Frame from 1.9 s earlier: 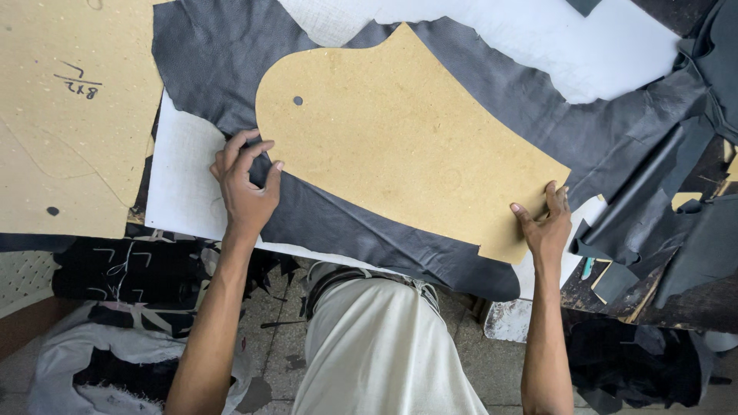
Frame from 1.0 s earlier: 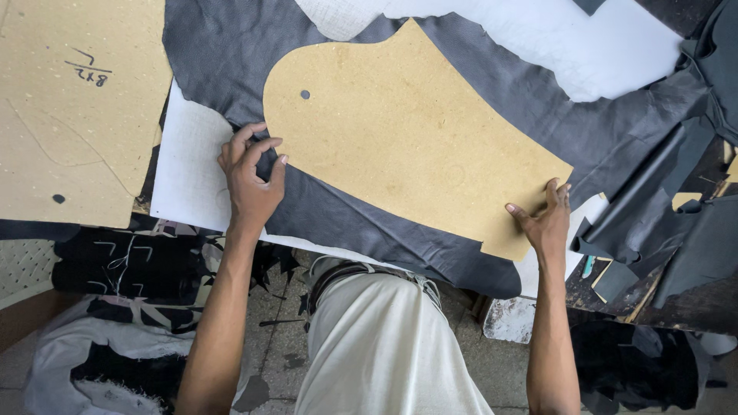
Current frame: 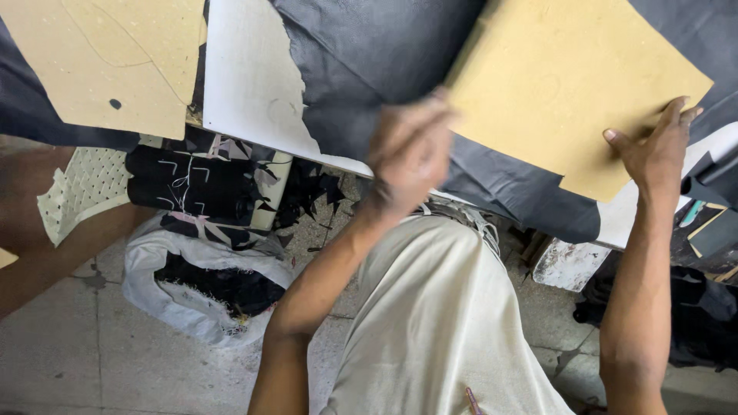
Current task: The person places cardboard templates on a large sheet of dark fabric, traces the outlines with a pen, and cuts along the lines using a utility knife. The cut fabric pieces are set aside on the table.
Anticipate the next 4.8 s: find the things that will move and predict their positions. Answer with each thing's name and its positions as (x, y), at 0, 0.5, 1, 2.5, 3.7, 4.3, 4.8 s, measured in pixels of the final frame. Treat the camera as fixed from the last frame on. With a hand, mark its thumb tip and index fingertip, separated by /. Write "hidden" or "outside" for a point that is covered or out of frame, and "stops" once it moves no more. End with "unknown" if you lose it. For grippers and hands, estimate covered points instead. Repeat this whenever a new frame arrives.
sleeve-shaped cardboard template: (559, 81) (517, 84) (510, 51) (501, 59) (526, 64) stops
left hand: (442, 124)/(448, 116) (363, 60)/(351, 30) (473, 30)/outside (436, 7)/outside (474, 24)/outside (475, 25)/outside (472, 22)/outside
right hand: (602, 134)/(692, 96) (602, 134)/(693, 98) (578, 165)/(639, 147) (569, 198)/(586, 189) (570, 192)/(585, 181) stops

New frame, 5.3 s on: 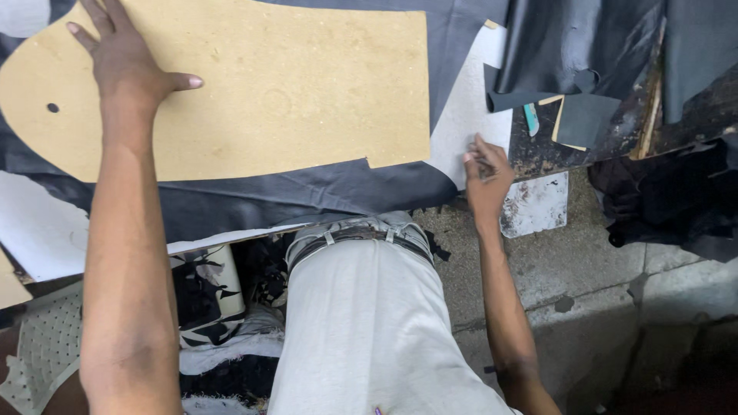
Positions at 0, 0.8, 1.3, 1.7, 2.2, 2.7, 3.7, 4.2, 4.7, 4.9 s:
teal utility knife: (530, 119) (527, 108) (411, 87) (48, 78) (41, 89) (17, 17) outside outside outside (288, 5)
left hand: (212, 81)/outside (210, 65)/outside (181, 94)/(108, 61) (187, 84)/(127, 58) (193, 81)/(146, 58) (195, 90)/(135, 64) (220, 120)/(175, 98) (221, 119)/(166, 92) (193, 116)/(138, 90) (179, 121)/(129, 101)
right hand: (467, 154)/(475, 132) (524, 110)/(536, 98) (420, 98)/(418, 90) (136, 134)/(103, 159) (136, 127)/(124, 138) (106, 66)/(87, 89) outside outside outside (317, 38)/(296, 13)

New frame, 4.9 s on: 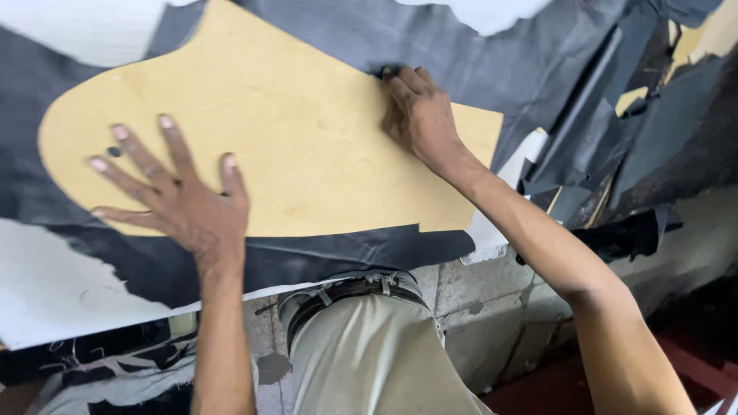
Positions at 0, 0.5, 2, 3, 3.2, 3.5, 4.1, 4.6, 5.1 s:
teal utility knife: (386, 75) (485, 114) (482, 212) hidden hidden hidden (428, 237) (441, 226) (452, 215)
left hand: (227, 157)/(163, 123) (227, 150)/(155, 123) (389, 202)/(397, 141) (216, 159)/(187, 141) (223, 162)/(201, 150) (221, 160)/(207, 156) (168, 166)/(149, 147) (174, 204)/(139, 173) (225, 193)/(156, 157)
right hand: (396, 104)/(386, 79) (493, 123)/(486, 109) (480, 222)/(480, 209) (188, 230)/(151, 211) (208, 238)/(180, 219) (229, 244)/(212, 225) (384, 235)/(359, 212) (441, 231)/(420, 210) (456, 225)/(453, 210)

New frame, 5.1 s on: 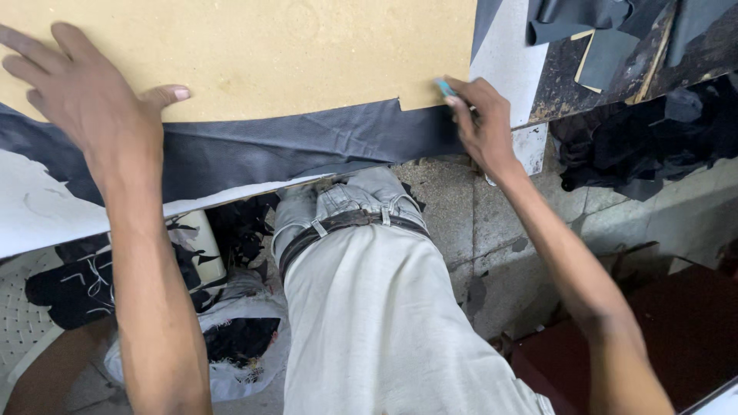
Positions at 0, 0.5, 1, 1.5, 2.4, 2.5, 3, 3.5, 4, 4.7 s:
sleeve-shaped cardboard template: (236, 48) (236, 48) (236, 48) (236, 48) (236, 48) (236, 48) (236, 48) (236, 48) (236, 48) (224, 4)
teal utility knife: (445, 89) (463, 106) (449, 97) (449, 98) (433, 106) (430, 103) (429, 102) (429, 100) (449, 102) (478, 78)
left hand: (170, 93)/(66, 45) (131, 132)/(64, 106) (114, 124)/(4, 93) (106, 124)/(28, 91) (396, 82)/(385, 12) (394, 83)/(385, 14) (393, 84)/(383, 13) (394, 83)/(384, 12) (392, 83)/(382, 13) (94, 47)/(41, 23)
right hand: (452, 100)/(445, 82) (438, 105)/(448, 84) (427, 95)/(443, 71) (426, 95)/(435, 81) (423, 117)/(403, 93) (417, 115)/(395, 93) (411, 115)/(388, 94) (409, 110)/(389, 94) (408, 120)/(388, 100) (484, 88)/(480, 69)

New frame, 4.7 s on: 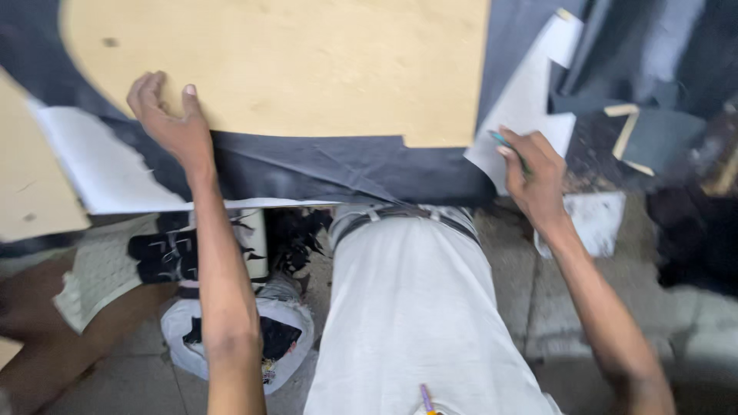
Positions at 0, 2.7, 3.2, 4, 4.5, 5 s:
sleeve-shaped cardboard template: (283, 63) (17, 235) stops
teal utility knife: (503, 142) hidden hidden (521, 71) (611, 52) (548, 117)
black sleeve-shaped fabric piece: hidden (116, 101) (116, 101) (146, 82) (240, 29) (342, 88)
left hand: (192, 87)/(162, 70) outside outside outside (241, 130)/(171, 76) (175, 155)/(190, 136)

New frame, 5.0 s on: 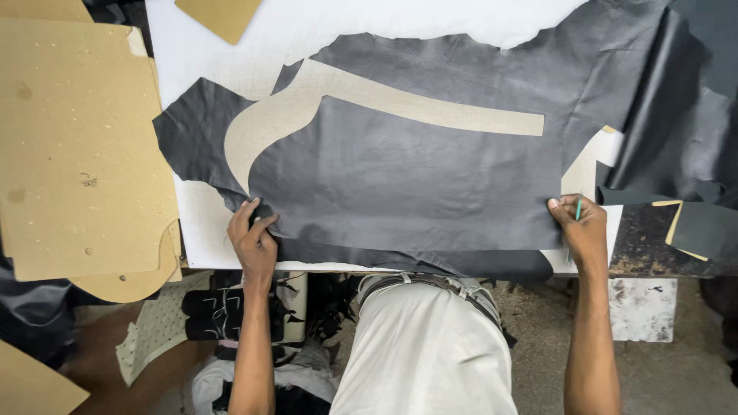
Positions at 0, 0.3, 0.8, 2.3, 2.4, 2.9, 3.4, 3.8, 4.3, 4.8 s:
teal utility knife: (578, 212) (579, 218) (581, 219) (571, 210) (568, 212) (565, 215) (564, 216) (569, 211) (416, 195) (389, 196)
black sleeve-shaped fabric piece: (404, 184) (409, 187) (398, 187) (432, 200) (447, 208) (426, 254) (389, 126) (405, 125) (311, 119) (305, 132)
gray-green sleeve-shaped fabric piece: hidden hidden hidden (353, 77) (374, 98) (451, 181) (431, 200) (403, 193) (284, 202) (289, 195)
left hand: (258, 229)/(273, 214) (241, 212)/(248, 201) (303, 244)/(277, 210) (343, 180)/(336, 180) (361, 198)/(347, 204) (470, 194)/(481, 163) (454, 197)/(454, 162) (289, 220)/(273, 199) (281, 221)/(263, 199) (295, 231)/(278, 212)
right hand: (551, 202)/(554, 206) (547, 208)/(550, 211) (549, 212)/(554, 215) (538, 202)/(542, 205) (537, 202)/(540, 205) (557, 201)/(543, 214) (526, 212)/(540, 210) (531, 207)/(545, 204) (385, 193)/(407, 166) (364, 193)/(378, 180)

